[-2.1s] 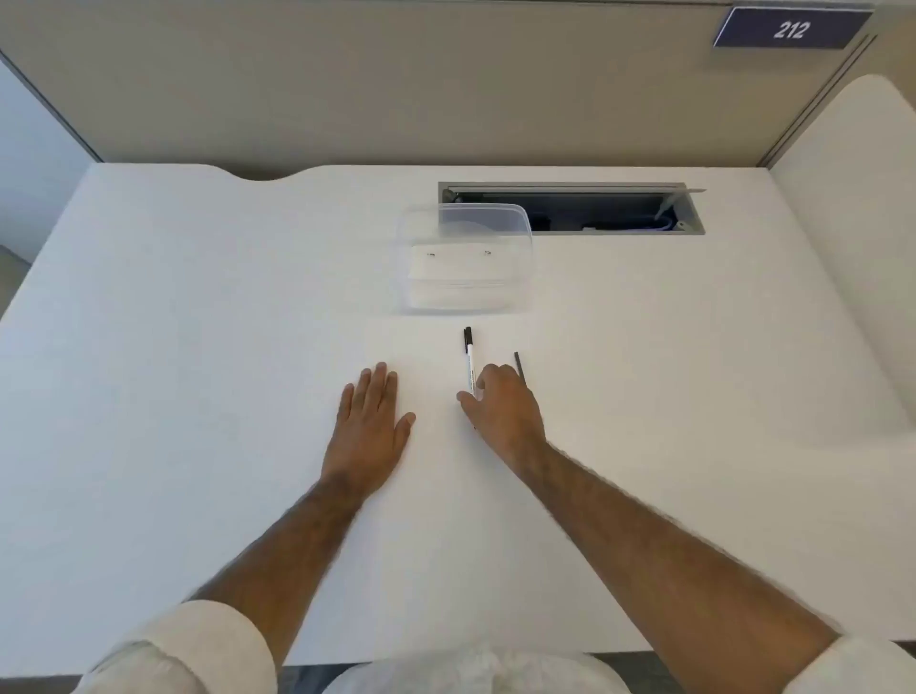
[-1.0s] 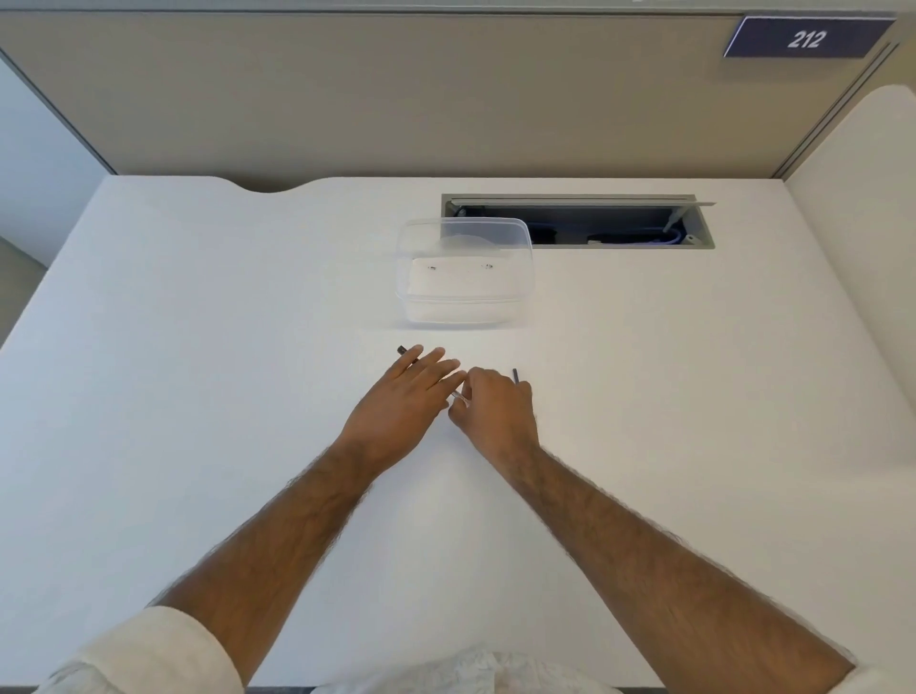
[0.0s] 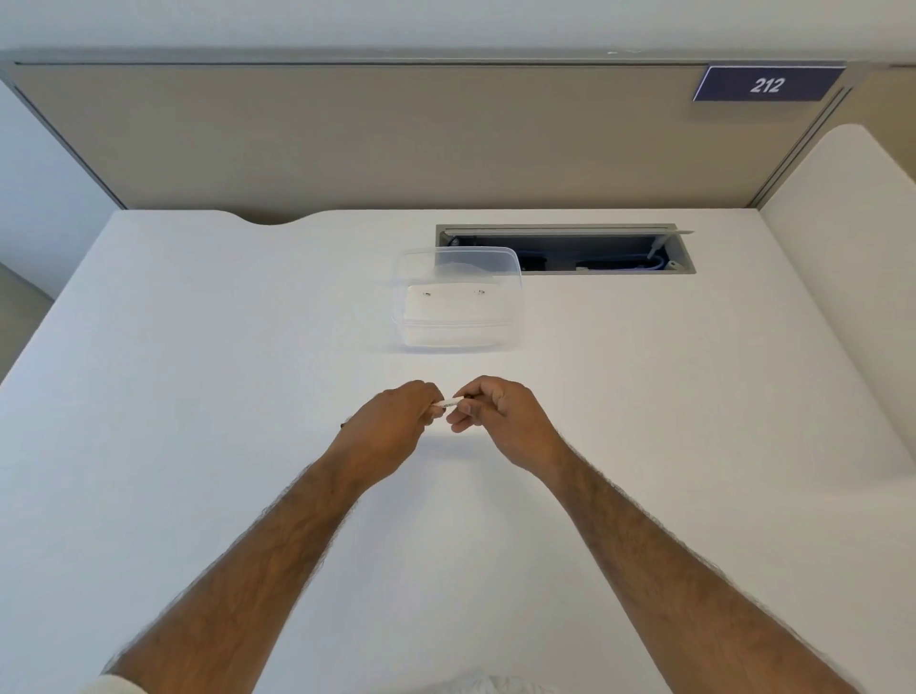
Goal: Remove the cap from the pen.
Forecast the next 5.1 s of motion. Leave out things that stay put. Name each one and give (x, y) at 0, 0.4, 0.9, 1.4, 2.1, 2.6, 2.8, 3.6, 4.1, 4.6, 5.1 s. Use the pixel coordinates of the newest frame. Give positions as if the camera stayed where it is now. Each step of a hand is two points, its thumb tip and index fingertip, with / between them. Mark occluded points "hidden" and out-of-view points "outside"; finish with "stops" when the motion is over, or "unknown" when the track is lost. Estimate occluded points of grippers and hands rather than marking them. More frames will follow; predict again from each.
white pen with black cap: (435, 406) (441, 402) (446, 396) (448, 398) (448, 393) (443, 383) stops
left hand: (418, 410)/(433, 420) (436, 398)/(435, 412) (430, 393)/(437, 407) (437, 390)/(439, 408) (444, 393)/(446, 402) (439, 381)/(438, 389) stops
right hand: (466, 403)/(459, 409) (472, 393)/(477, 417) (477, 386)/(482, 412) (480, 388)/(482, 414) (478, 383)/(484, 405) (475, 374)/(483, 403) (477, 370)/(485, 403) (474, 383)/(479, 392) (483, 389)/(482, 390) (485, 383)/(474, 380) (494, 376)/(485, 371)

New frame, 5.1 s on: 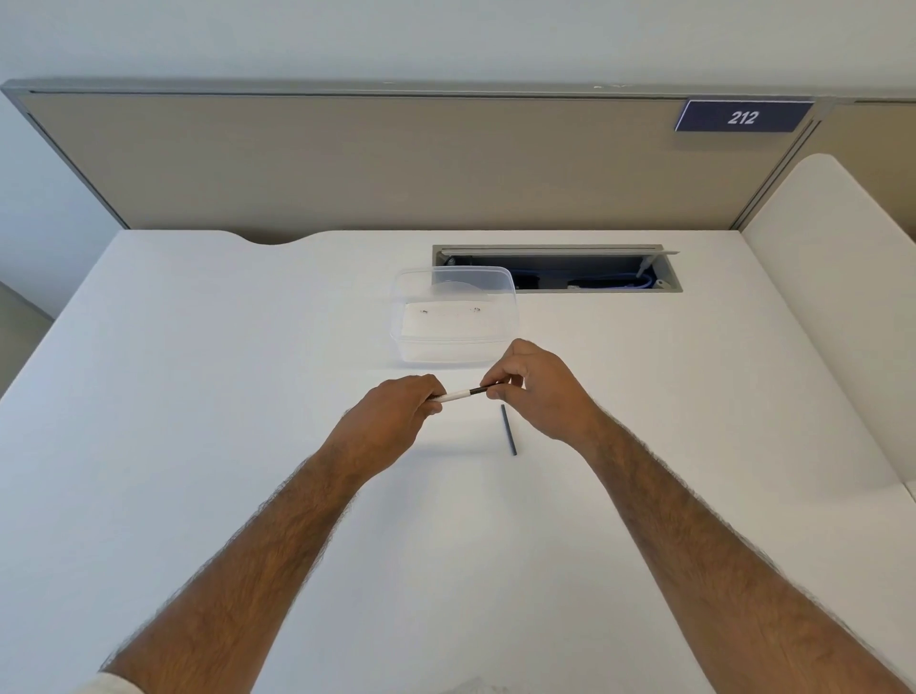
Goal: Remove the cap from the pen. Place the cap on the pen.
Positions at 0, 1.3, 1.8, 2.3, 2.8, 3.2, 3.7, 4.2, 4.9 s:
white pen with black cap: (437, 399) (417, 406) (421, 408) (420, 410) (424, 410) (394, 387) (381, 385) (409, 408) (418, 402)
short black pen end plug: (488, 386) (480, 427) (477, 426) (477, 423) (473, 430) stops
left hand: (431, 397)/(436, 406) (417, 407)/(412, 409) (418, 410)/(413, 412) (418, 411)/(416, 413) (420, 408)/(423, 412) (391, 393)/(403, 410) (386, 381)/(388, 389) (406, 408)/(407, 414) (412, 405)/(414, 414)
right hand: (490, 390)/(481, 385) (485, 431)/(486, 435) (480, 431)/(483, 436) (484, 426)/(485, 435) (444, 407)/(441, 399) (447, 392)/(444, 392) (417, 409)/(422, 410) (412, 425)/(411, 433) (416, 416)/(424, 426)

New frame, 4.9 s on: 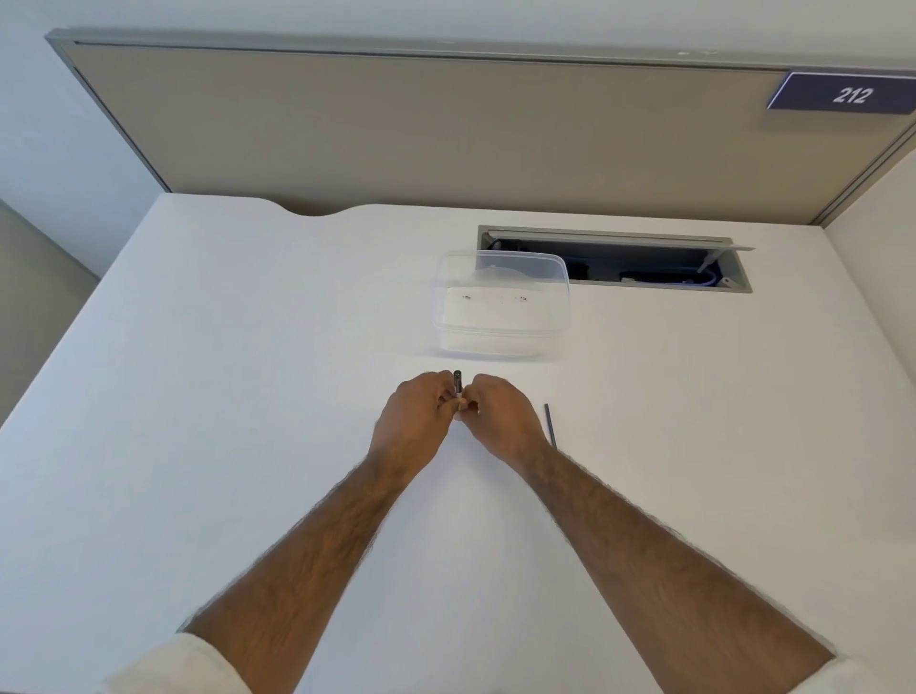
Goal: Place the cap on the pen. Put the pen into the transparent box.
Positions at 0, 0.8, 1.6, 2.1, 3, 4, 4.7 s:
white pen with black cap: (459, 396) (458, 368) (443, 354) (436, 374) (427, 413) (443, 414) (450, 414)
thin blue pen refill: hidden (471, 416) (466, 411) (486, 407) (485, 409) hidden (484, 402)
left hand: (454, 400)/(456, 410) (462, 375)/(462, 375) (449, 364)/(447, 359) (431, 380)/(436, 375) (422, 411)/(421, 425) (437, 409)/(428, 426) (418, 411)/(407, 371)
right hand: (456, 410)/(463, 421) (467, 391)/(462, 394) (472, 418)/(473, 421) (500, 421)/(494, 420) (429, 422)/(440, 437) (449, 419)/(458, 426) (494, 411)/(493, 414)

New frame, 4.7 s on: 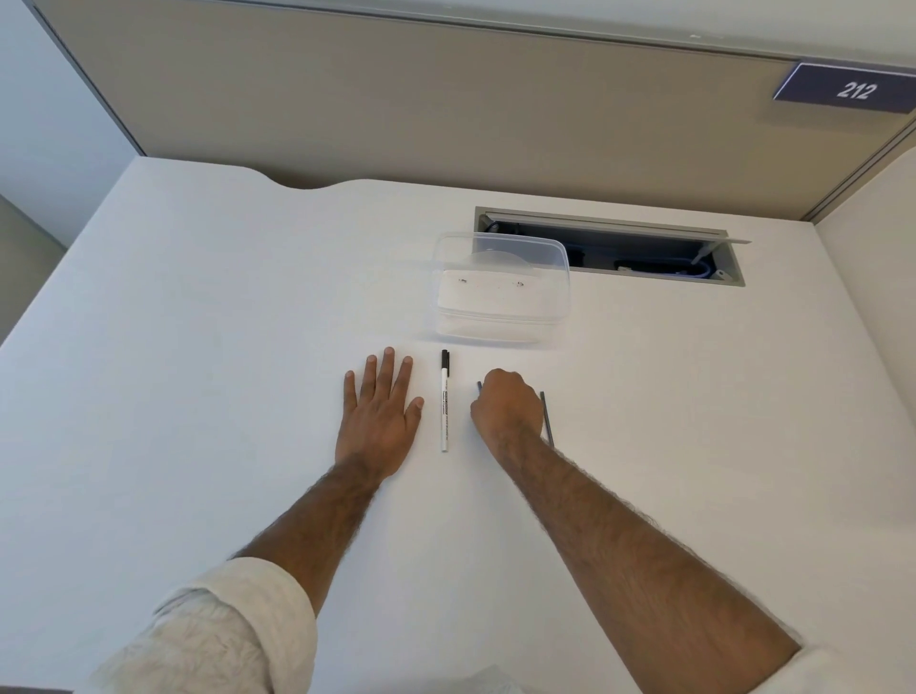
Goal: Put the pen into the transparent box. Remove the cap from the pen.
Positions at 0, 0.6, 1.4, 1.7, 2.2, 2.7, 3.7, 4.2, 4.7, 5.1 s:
white pen with black cap: (445, 401) (445, 401) (445, 401) (445, 401) (449, 397) (429, 398) (450, 392) (449, 388) (459, 379) (455, 376)
thin blue pen refill: (479, 389) (468, 328) (481, 280) (491, 272) stops
long dark blue pen refill: (547, 418) (547, 418) (547, 418) (547, 418) (547, 418) (547, 418) (549, 418) (560, 395) (566, 340) (550, 344)
left hand: (413, 397)/(401, 356) (412, 398)/(400, 358) (413, 398)/(401, 356) (413, 399)/(400, 357) (407, 434)/(396, 390) (407, 402)/(422, 393) (448, 390)/(448, 394) (446, 386)/(447, 391) (451, 380)/(451, 383) (450, 376)/(450, 381)
right hand: (490, 398)/(488, 402) (482, 331)/(484, 331) (495, 260)/(492, 261) (451, 344)/(448, 344) (454, 404)/(458, 403) (440, 400)/(443, 401) (557, 413)/(558, 405) (576, 405)/(569, 398) (570, 341)/(565, 343) (554, 341)/(552, 344)

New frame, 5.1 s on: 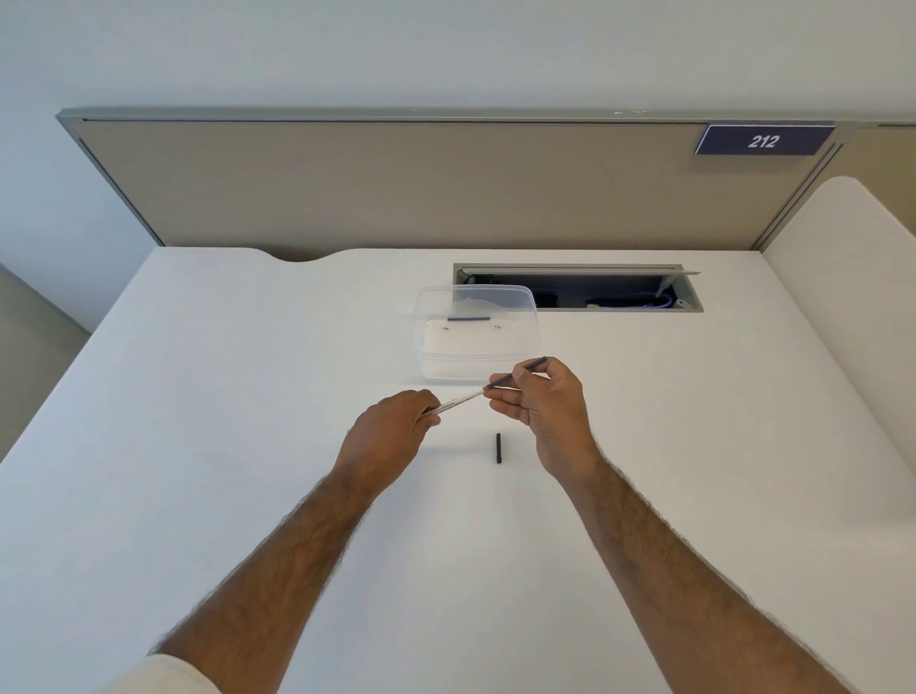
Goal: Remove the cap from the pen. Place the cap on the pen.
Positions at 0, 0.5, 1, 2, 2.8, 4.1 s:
white pen with black cap: (437, 411) (441, 405) (445, 397) (449, 381) (435, 377) (447, 385)
short black pen end plug: (498, 448) (498, 448) (498, 448) (498, 448) (497, 428) (493, 366)
long dark blue pen refill: (515, 373) (506, 372) (478, 368) hidden hidden hidden
left hand: (431, 411)/(431, 415) (438, 405)/(437, 408) (445, 401)/(444, 405) (455, 380)/(462, 374) (440, 370)/(452, 367) (447, 389)/(461, 387)
right hand: (517, 371)/(516, 374) (506, 373)/(501, 374) (485, 377)/(483, 368) (491, 415)/(500, 420) (514, 439)/(514, 436) (500, 366)/(490, 361)

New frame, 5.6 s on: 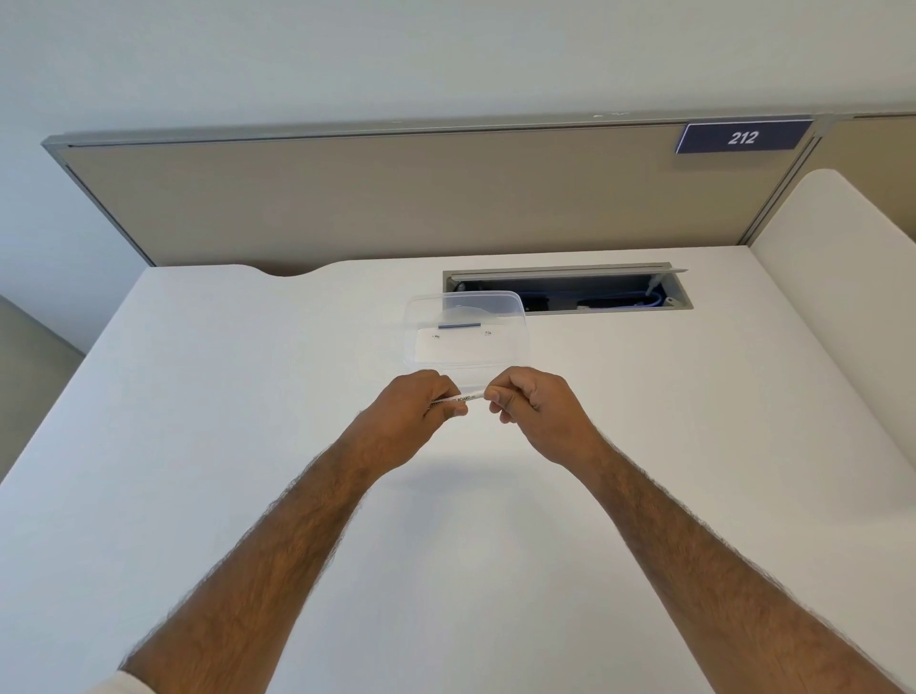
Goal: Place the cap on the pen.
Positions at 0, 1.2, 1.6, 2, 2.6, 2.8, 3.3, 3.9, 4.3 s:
white pen with black cap: (452, 399) (469, 405) (468, 410) (474, 400) (465, 398) (464, 396) (470, 387) (474, 385) (469, 380)
left hand: (459, 402)/(456, 412) (463, 409)/(455, 417) (458, 413)/(457, 425) (468, 402)/(463, 416) (456, 397)/(455, 408) (457, 398)/(458, 407) (464, 387)/(463, 399) (467, 381)/(465, 391) (465, 376)/(462, 384)
right hand: (493, 390)/(490, 401) (498, 386)/(504, 413) (509, 386)/(514, 415) (508, 381)/(508, 408) (506, 390)/(504, 408) (502, 387)/(505, 407) (510, 366)/(515, 399) (510, 363)/(516, 406) (505, 361)/(503, 392)

